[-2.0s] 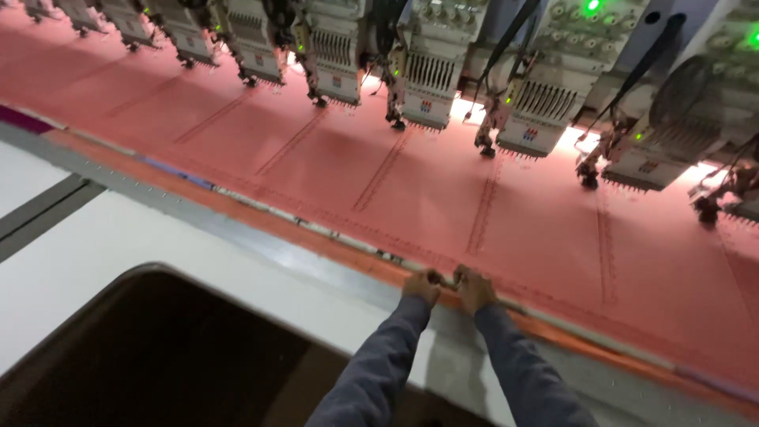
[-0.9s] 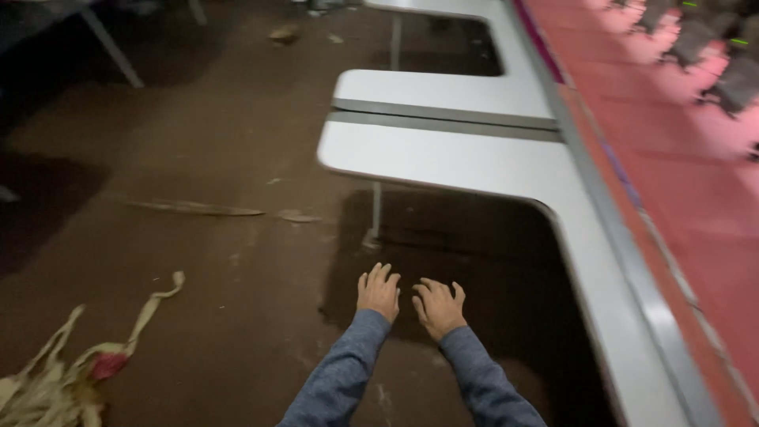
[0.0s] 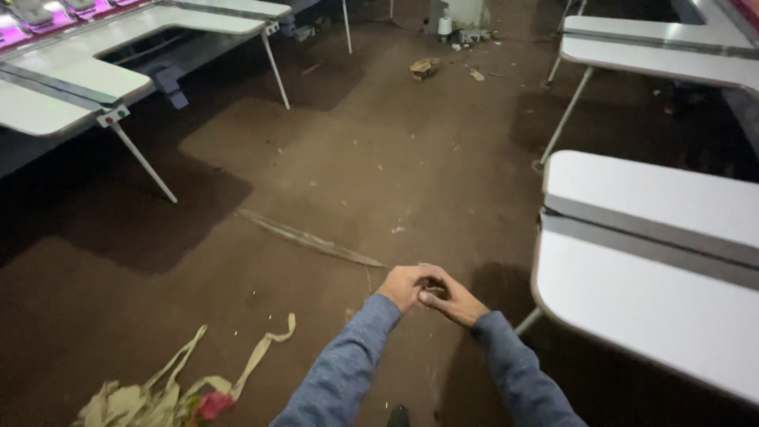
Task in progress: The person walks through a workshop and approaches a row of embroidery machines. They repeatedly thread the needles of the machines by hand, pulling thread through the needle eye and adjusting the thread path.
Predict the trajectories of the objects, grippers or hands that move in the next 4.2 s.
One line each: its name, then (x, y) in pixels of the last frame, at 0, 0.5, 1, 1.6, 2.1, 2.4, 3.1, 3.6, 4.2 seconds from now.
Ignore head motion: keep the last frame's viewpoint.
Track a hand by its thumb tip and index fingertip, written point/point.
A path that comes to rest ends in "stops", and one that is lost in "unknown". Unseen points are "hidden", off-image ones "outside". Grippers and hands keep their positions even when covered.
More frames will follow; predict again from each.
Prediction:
left hand: (432, 281)/(444, 279) (426, 253)/(432, 246) (482, 266)/(486, 256) (508, 271)/(508, 259) (542, 287)/(546, 273) (564, 296)/(569, 281) (624, 379)/(637, 372) outside outside
right hand: (419, 295)/(418, 269) (471, 261)/(463, 257) (522, 283)/(532, 274) (543, 296)/(558, 285) (576, 318)/(594, 318) (602, 334)/(616, 337) (626, 424)/outside outside outside

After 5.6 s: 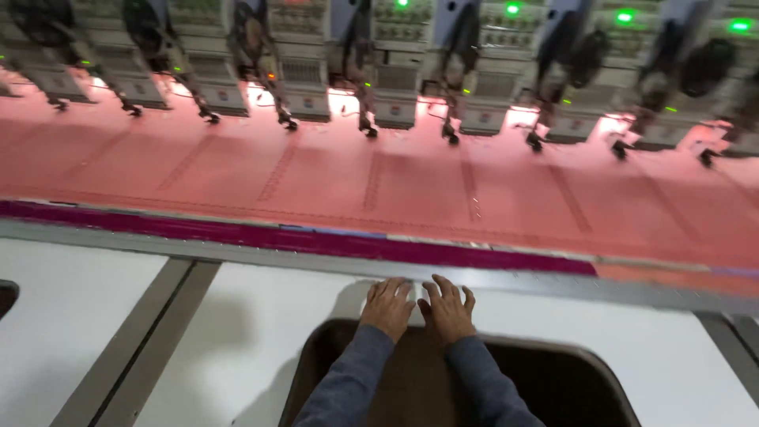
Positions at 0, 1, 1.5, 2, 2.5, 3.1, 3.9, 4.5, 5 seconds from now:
left hand: (416, 300)/(409, 288) (324, 199)/(320, 183) (321, 151)/(314, 138) (321, 145)/(314, 135) (319, 149)/(321, 140) (325, 143)/(324, 139) (323, 144)/(321, 137) (318, 142)/(324, 142) (319, 132)/(325, 132)
right hand: (421, 302)/(425, 287) (326, 196)/(330, 177) (326, 155)/(335, 146) (319, 142)/(330, 134) (318, 151)/(323, 138) (330, 147)/(326, 136) (329, 141)/(325, 131) (322, 133)/(320, 132) (320, 122)/(317, 119)

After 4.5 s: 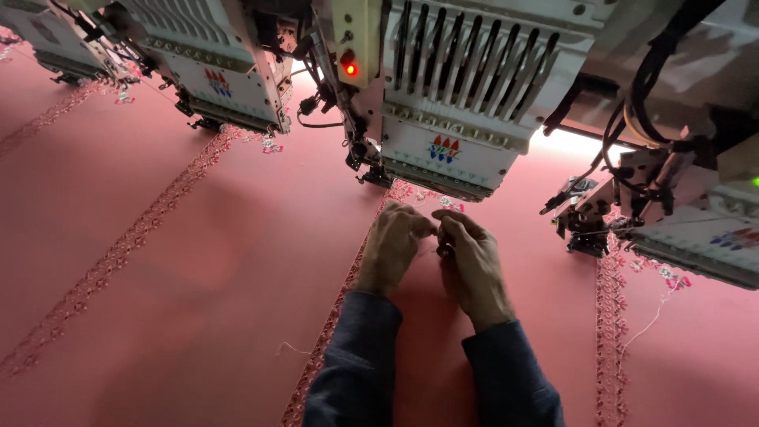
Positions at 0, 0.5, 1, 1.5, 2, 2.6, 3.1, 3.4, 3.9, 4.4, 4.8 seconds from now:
loose white thread: (651, 321) (651, 321) (651, 321) (651, 321) (651, 321) (651, 321) (651, 321) (651, 321) (651, 321) (678, 384) outside
left hand: (419, 229)/(434, 232) (430, 209)/(446, 212) (432, 225)/(443, 226) (433, 232)/(441, 227) (433, 236)/(442, 236) (433, 266)/(440, 268) (432, 333)/(432, 303) (446, 394)/(439, 347) outside/(459, 377) outside/(499, 393) outside
right hand: (442, 219)/(434, 211) (444, 195)/(437, 181) (458, 250)/(445, 229) (455, 258)/(453, 240) (436, 279)/(448, 245) (435, 286)/(443, 253) (435, 332)/(446, 286) (452, 376)/(471, 321) (482, 420)/(505, 363) outside/(522, 415) outside

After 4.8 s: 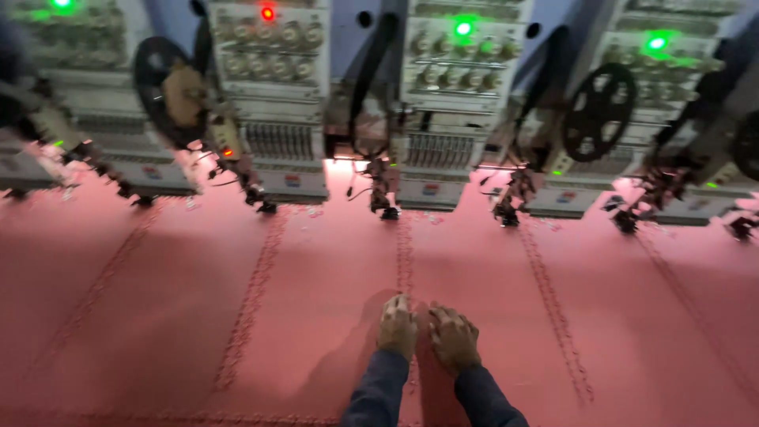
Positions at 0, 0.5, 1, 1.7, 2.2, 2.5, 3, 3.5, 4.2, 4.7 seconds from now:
loose white thread: (478, 296) (501, 326) (488, 308) (560, 358) (519, 329) (473, 305) (420, 285) (416, 302) (461, 331) (530, 356)
left hand: (413, 314)/(408, 296) (449, 301)/(443, 297) (389, 283)/(383, 279) (403, 249)/(395, 254) (400, 261)/(394, 261) (394, 270)/(391, 271) (419, 277)/(400, 269) (419, 299)/(411, 301) (464, 341)/(473, 342) (528, 370)/(537, 380)
right hand: (432, 325)/(430, 309) (498, 319)/(508, 328) (497, 308)/(520, 318) (577, 354)/(577, 371) (526, 323)/(531, 336) (484, 297)/(478, 306) (431, 279)/(430, 282) (427, 258)/(417, 259) (479, 329)/(474, 321) (552, 351)/(547, 349)

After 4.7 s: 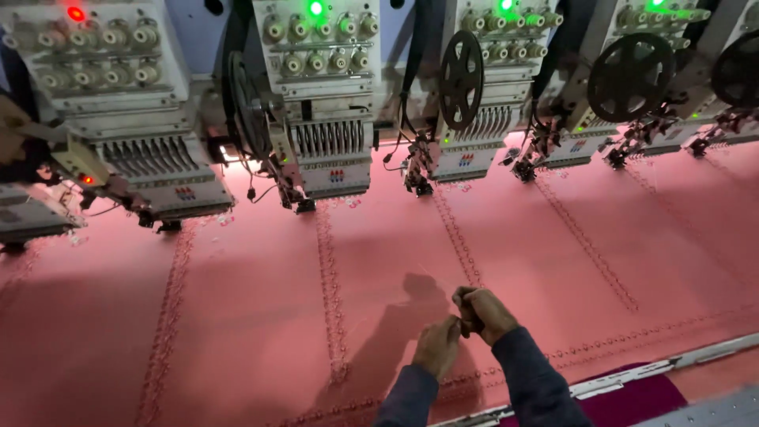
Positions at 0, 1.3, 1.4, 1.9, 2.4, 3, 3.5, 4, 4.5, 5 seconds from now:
loose white thread: (458, 314) (494, 365) (526, 380) outside outside hidden hidden hidden hidden hidden
left hand: (453, 329)/(461, 336) (474, 337)/(479, 349) (521, 367)/(526, 372) outside outside unknown
right hand: (467, 309)/(462, 308) (523, 375)/(510, 389) (538, 398)/(537, 415) outside outside unknown

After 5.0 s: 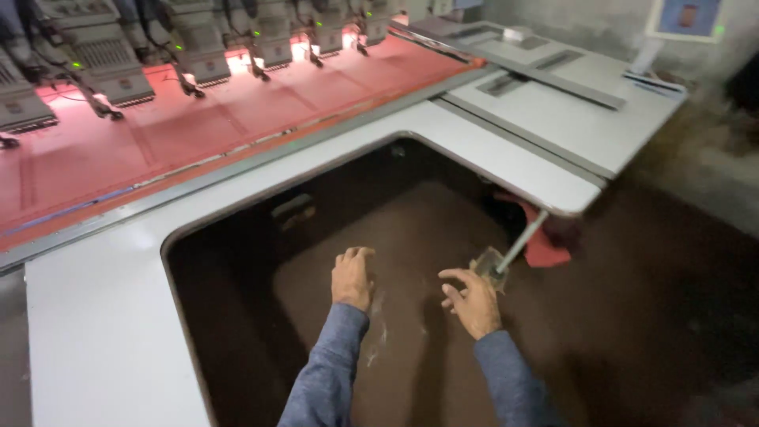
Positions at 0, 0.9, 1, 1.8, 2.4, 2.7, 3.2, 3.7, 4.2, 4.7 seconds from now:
left hand: (374, 287)/(372, 257) (366, 271)/(360, 267) (352, 268)/(347, 266) (326, 272)/(324, 271) (279, 268)/(266, 267) (224, 208)/(214, 208) (199, 173)/(203, 176) (214, 188)/(213, 189) (210, 192)/(210, 193) (200, 182)/(195, 183)
right hand: (448, 290)/(439, 277) (369, 266)/(365, 263) (356, 266)/(351, 262) (345, 260)/(338, 261) (302, 246)/(295, 252) (241, 197)/(235, 201) (197, 161)/(199, 166) (200, 179)/(202, 182) (195, 187)/(202, 187) (200, 187)/(203, 189)

